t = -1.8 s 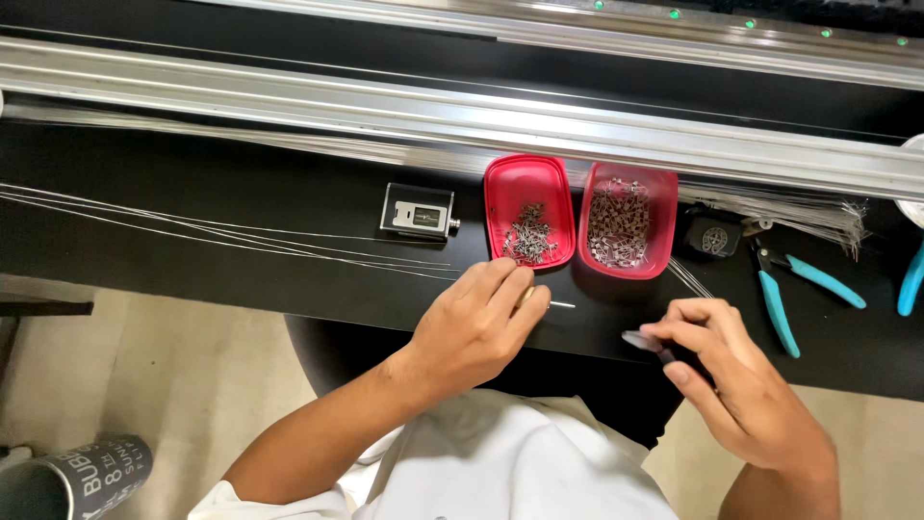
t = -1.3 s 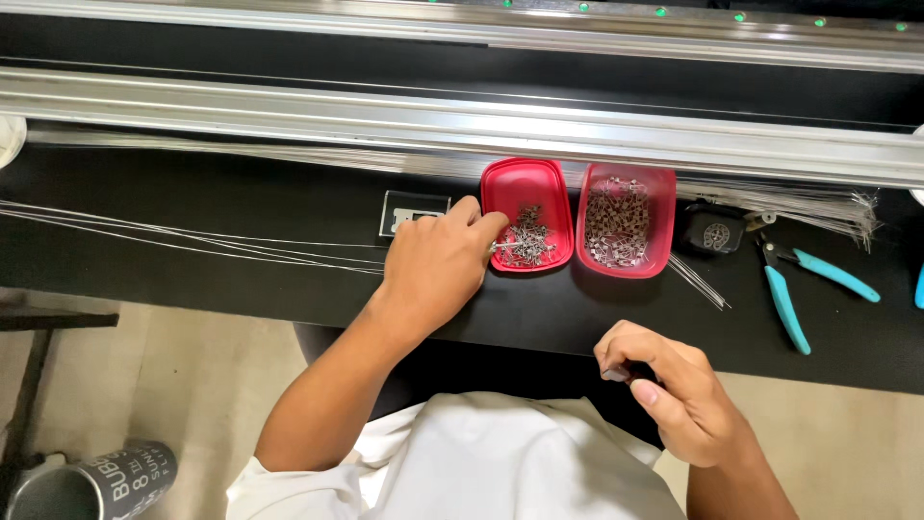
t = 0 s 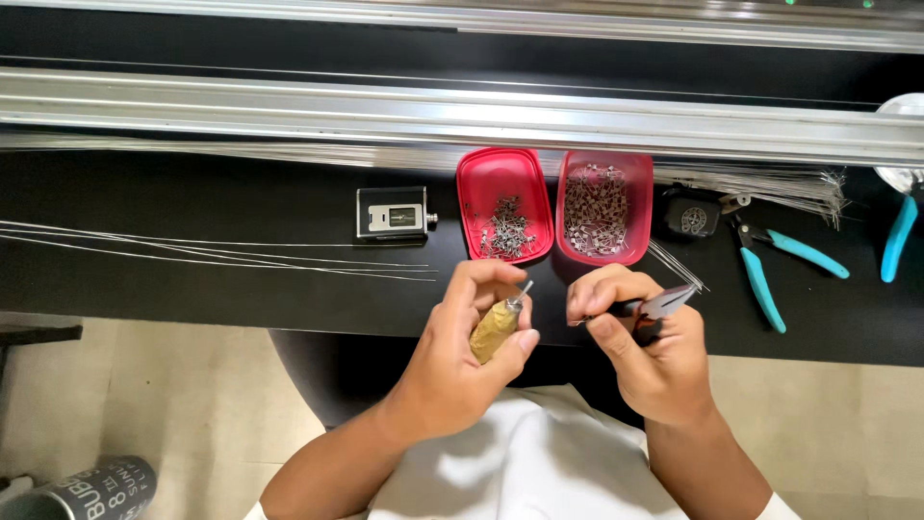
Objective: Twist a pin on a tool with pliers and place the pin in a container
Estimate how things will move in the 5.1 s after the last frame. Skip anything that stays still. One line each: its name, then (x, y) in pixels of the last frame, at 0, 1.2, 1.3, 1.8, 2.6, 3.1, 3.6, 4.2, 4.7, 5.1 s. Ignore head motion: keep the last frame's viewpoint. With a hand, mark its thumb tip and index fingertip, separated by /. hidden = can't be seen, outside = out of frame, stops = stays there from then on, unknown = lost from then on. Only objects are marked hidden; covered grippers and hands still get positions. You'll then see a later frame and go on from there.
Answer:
yellow-handled pin tool: (497, 325) (517, 348) (517, 349) (509, 331) (515, 324) (499, 323) (503, 326) (512, 316) (489, 230) (485, 215)
dark-handled needle-nose pliers: (645, 312) (642, 329) (641, 327) (586, 327) (575, 324) (551, 318) (554, 323) (592, 312) (624, 329) (620, 335)
small metal pin: (580, 322) (578, 323) (574, 323) (554, 311) (552, 298) (534, 302) (539, 307) (548, 299) hidden hidden
left hand: (529, 336)/(519, 281) (551, 347)/(567, 317) (554, 345)/(566, 314) (536, 326)/(547, 304) (528, 318)/(539, 292) (520, 314)/(530, 297) (528, 322)/(535, 299) (537, 317)/(544, 292) (496, 237)/(500, 207) (499, 215)/(489, 219)
right hand: (600, 319)/(593, 310) (592, 318)/(586, 314) (588, 322)/(585, 316) (598, 338)/(565, 302) (584, 337)/(555, 313) (561, 331)/(542, 310) (563, 334)/(540, 323) (602, 324)/(573, 310) (642, 333)/(599, 328) (637, 341)/(596, 334)

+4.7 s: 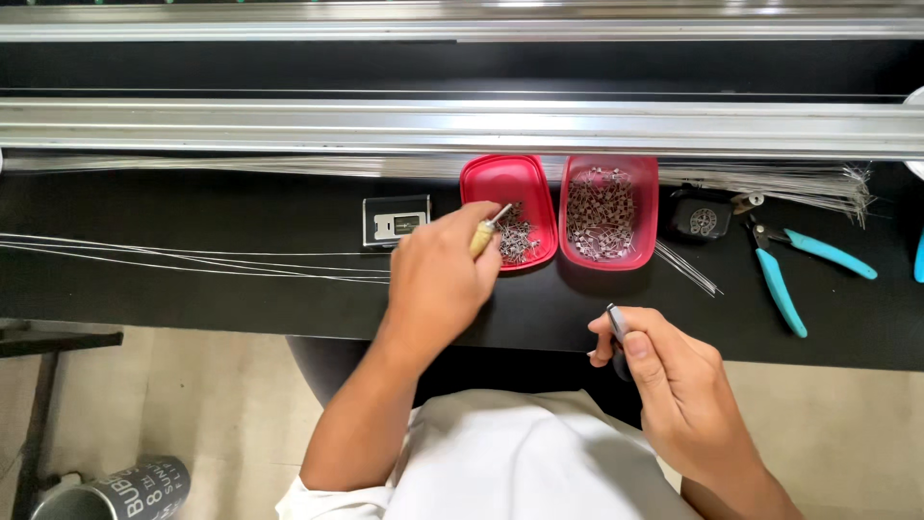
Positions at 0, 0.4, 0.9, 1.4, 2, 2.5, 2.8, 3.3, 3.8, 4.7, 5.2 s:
yellow-handled pin tool: (484, 235) (479, 220) (497, 287) (516, 339) (515, 348) (501, 340) (492, 340) (502, 344) (494, 346) (496, 346) (504, 328)
dark-handled needle-nose pliers: (619, 332) (615, 338) (608, 286) (643, 304) (623, 312) (558, 327) (559, 327) (556, 330) (547, 331) (555, 340) (594, 324)
small metal pin: hidden hidden (556, 289) (579, 306) (570, 319) (542, 314) (535, 312) (540, 316) (531, 320) (537, 327) (541, 313)
left hand: (493, 242)/(497, 212) (497, 220)/(487, 224) (555, 280)/(560, 286) (544, 335)/(564, 309) (544, 342)/(558, 312) (524, 330)/(534, 305) (517, 329)/(528, 307) (514, 333)/(524, 315) (514, 336)/(523, 313) (523, 341)/(531, 320) (530, 329)/(544, 311)
right hand: (636, 337)/(595, 332) (631, 345)/(592, 338) (563, 293)/(558, 275) (591, 310)/(591, 303) (574, 323)/(577, 309) (567, 341)/(550, 317) (568, 340)/(548, 309) (563, 348)/(545, 324) (560, 353)/(540, 320) (563, 352)/(543, 345) (608, 337)/(584, 339)

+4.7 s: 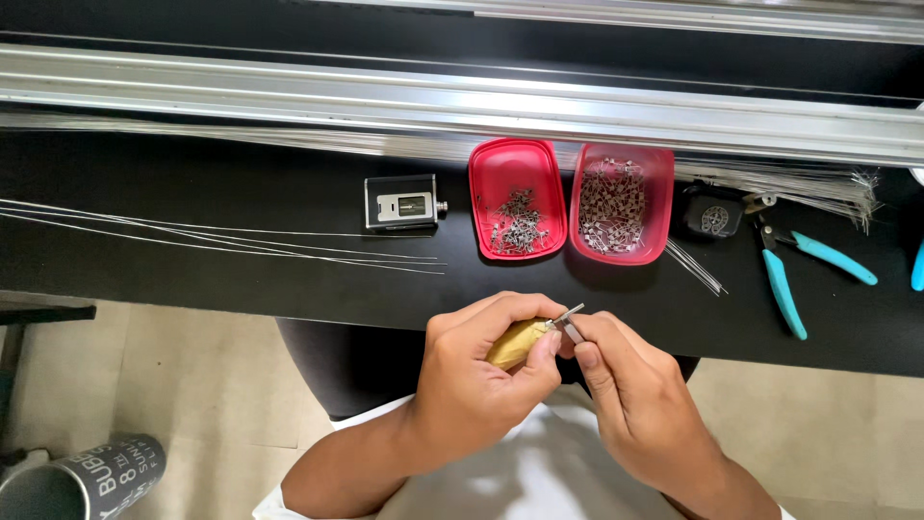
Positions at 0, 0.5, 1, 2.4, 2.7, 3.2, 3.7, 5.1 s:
yellow-handled pin tool: (520, 341) (523, 321) (474, 215) (546, 350) (544, 342) (533, 339) (549, 336) (517, 343)
dark-handled needle-nose pliers: (575, 335) (615, 320) (636, 336) (683, 323) (671, 321) (598, 329) (581, 333) (574, 338)
small metal pin: hidden hidden hidden (615, 310) (610, 310) (575, 310) (572, 319) (562, 322)
left hand: (548, 336)/(558, 314) (550, 323)/(566, 305) (479, 224)/(484, 194) (583, 346)/(607, 309) (580, 340)/(603, 310) (545, 327)/(561, 305) (544, 332)/(562, 315) (545, 340)/(558, 319)
right hand: (585, 349)/(561, 340) (631, 334)/(602, 335) (644, 345)/(616, 340) (627, 319)/(629, 303) (621, 317)/(620, 308) (606, 348)/(584, 309) (592, 345)/(572, 347) (584, 350)/(558, 351)

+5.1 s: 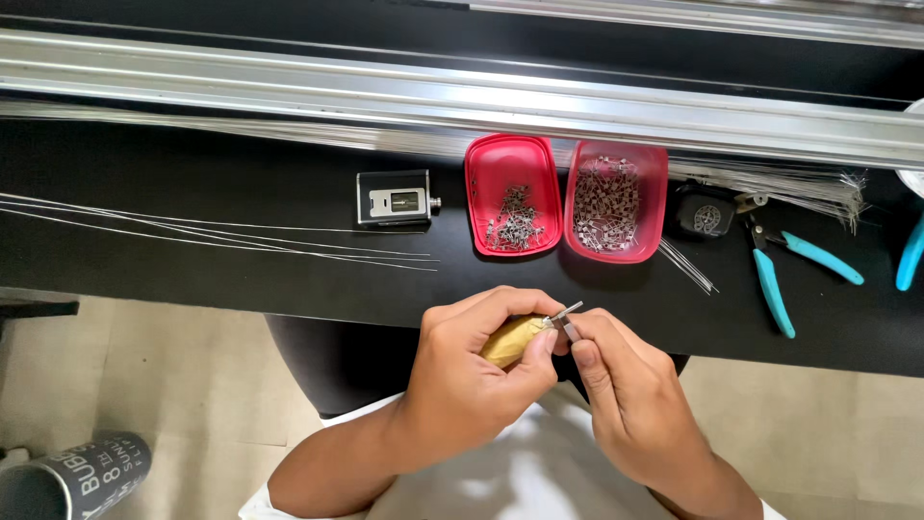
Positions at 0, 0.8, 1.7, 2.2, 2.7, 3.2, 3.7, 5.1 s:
yellow-handled pin tool: (517, 338) (499, 206) (497, 220) (540, 323) (541, 337) (530, 327) (578, 301) (528, 331)
dark-handled needle-nose pliers: (573, 334) (646, 335) (644, 295) (641, 302) (650, 312) (591, 324) (585, 319) (584, 329)
left hand: (545, 335)/(559, 314) (500, 219)/(516, 176) (506, 217)/(517, 198) (584, 317)/(588, 297) (576, 336)/(594, 314) (561, 319)/(576, 302) (551, 308)/(575, 298) (558, 329)/(573, 310)
right hand: (583, 346)/(556, 347) (665, 336)/(615, 334) (610, 296)/(602, 292) (602, 308)/(596, 300) (605, 317)/(601, 311) (602, 339)/(580, 313) (594, 334)/(564, 324) (594, 341)/(563, 330)

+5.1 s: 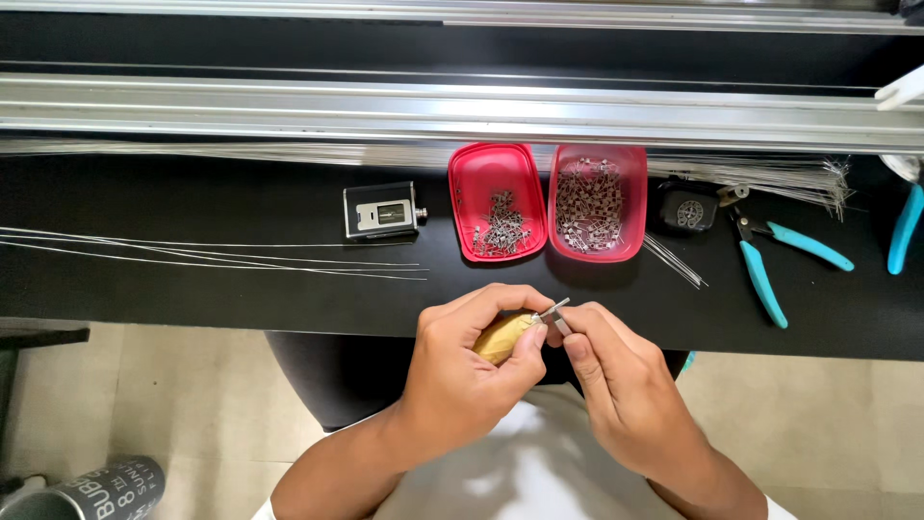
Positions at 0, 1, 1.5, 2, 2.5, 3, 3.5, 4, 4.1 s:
yellow-handled pin tool: (507, 334) (522, 317) (526, 329) (525, 288) (468, 216) (461, 219) (522, 328) (525, 357) (527, 354)
dark-handled needle-nose pliers: (564, 329) (600, 324) (584, 322) (645, 316) (617, 331) (615, 320) (629, 306) (636, 319) (632, 319)
small metal pin: (554, 313) (568, 304) (572, 315) (567, 280) hidden hidden hidden hidden hidden
small metal pin: hidden hidden hidden hidden hidden hidden (580, 312) (583, 331) (579, 329)
left hand: (535, 330)/(549, 311) (551, 318)/(566, 299) (558, 330)/(566, 312) (553, 287)/(560, 277) (469, 232)/(464, 227) (477, 218)/(476, 217) (569, 328)/(566, 320) (559, 353)/(580, 326) (558, 350)/(575, 321)
right hand: (574, 340)/(546, 331) (609, 339)/(592, 318) (594, 334)/(575, 346) (627, 349)/(610, 307) (614, 360)/(585, 315) (604, 348)/(582, 317) (592, 312)/(586, 309) (600, 327)/(591, 322) (592, 325)/(589, 314)

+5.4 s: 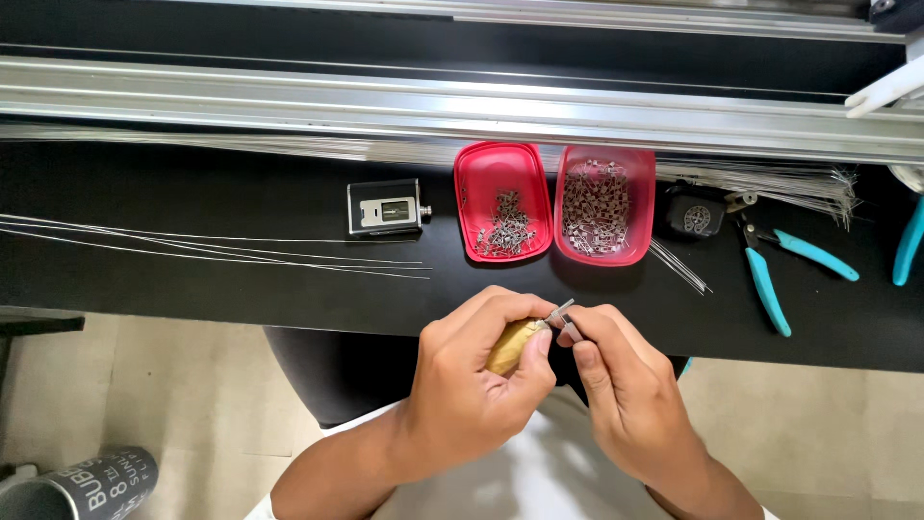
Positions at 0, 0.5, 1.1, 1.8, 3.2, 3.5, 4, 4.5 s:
yellow-handled pin tool: (517, 342) (519, 343) (523, 339) (484, 220) (537, 350) (529, 345) (537, 349) (527, 343)
dark-handled needle-nose pliers: (573, 334) (570, 335) (576, 331) (620, 339) (660, 326) (635, 308) (583, 336) (590, 340)
small metal pin: hidden hidden hidden hidden (607, 324) (588, 327) (577, 317) (570, 321)
left hand: (540, 331)/(548, 314) (547, 337)/(560, 321) (549, 337)/(564, 318) (503, 227)/(499, 223) (577, 345)/(596, 322) (566, 340)/(583, 318) (554, 337)/(568, 313) (544, 337)/(555, 313)
right hand: (585, 349)/(559, 325) (581, 348)/(561, 350) (589, 341)/(561, 354) (635, 339)/(594, 347) (616, 328)/(608, 318) (603, 328)/(621, 266) (594, 349)/(573, 323) (599, 357)/(570, 330)

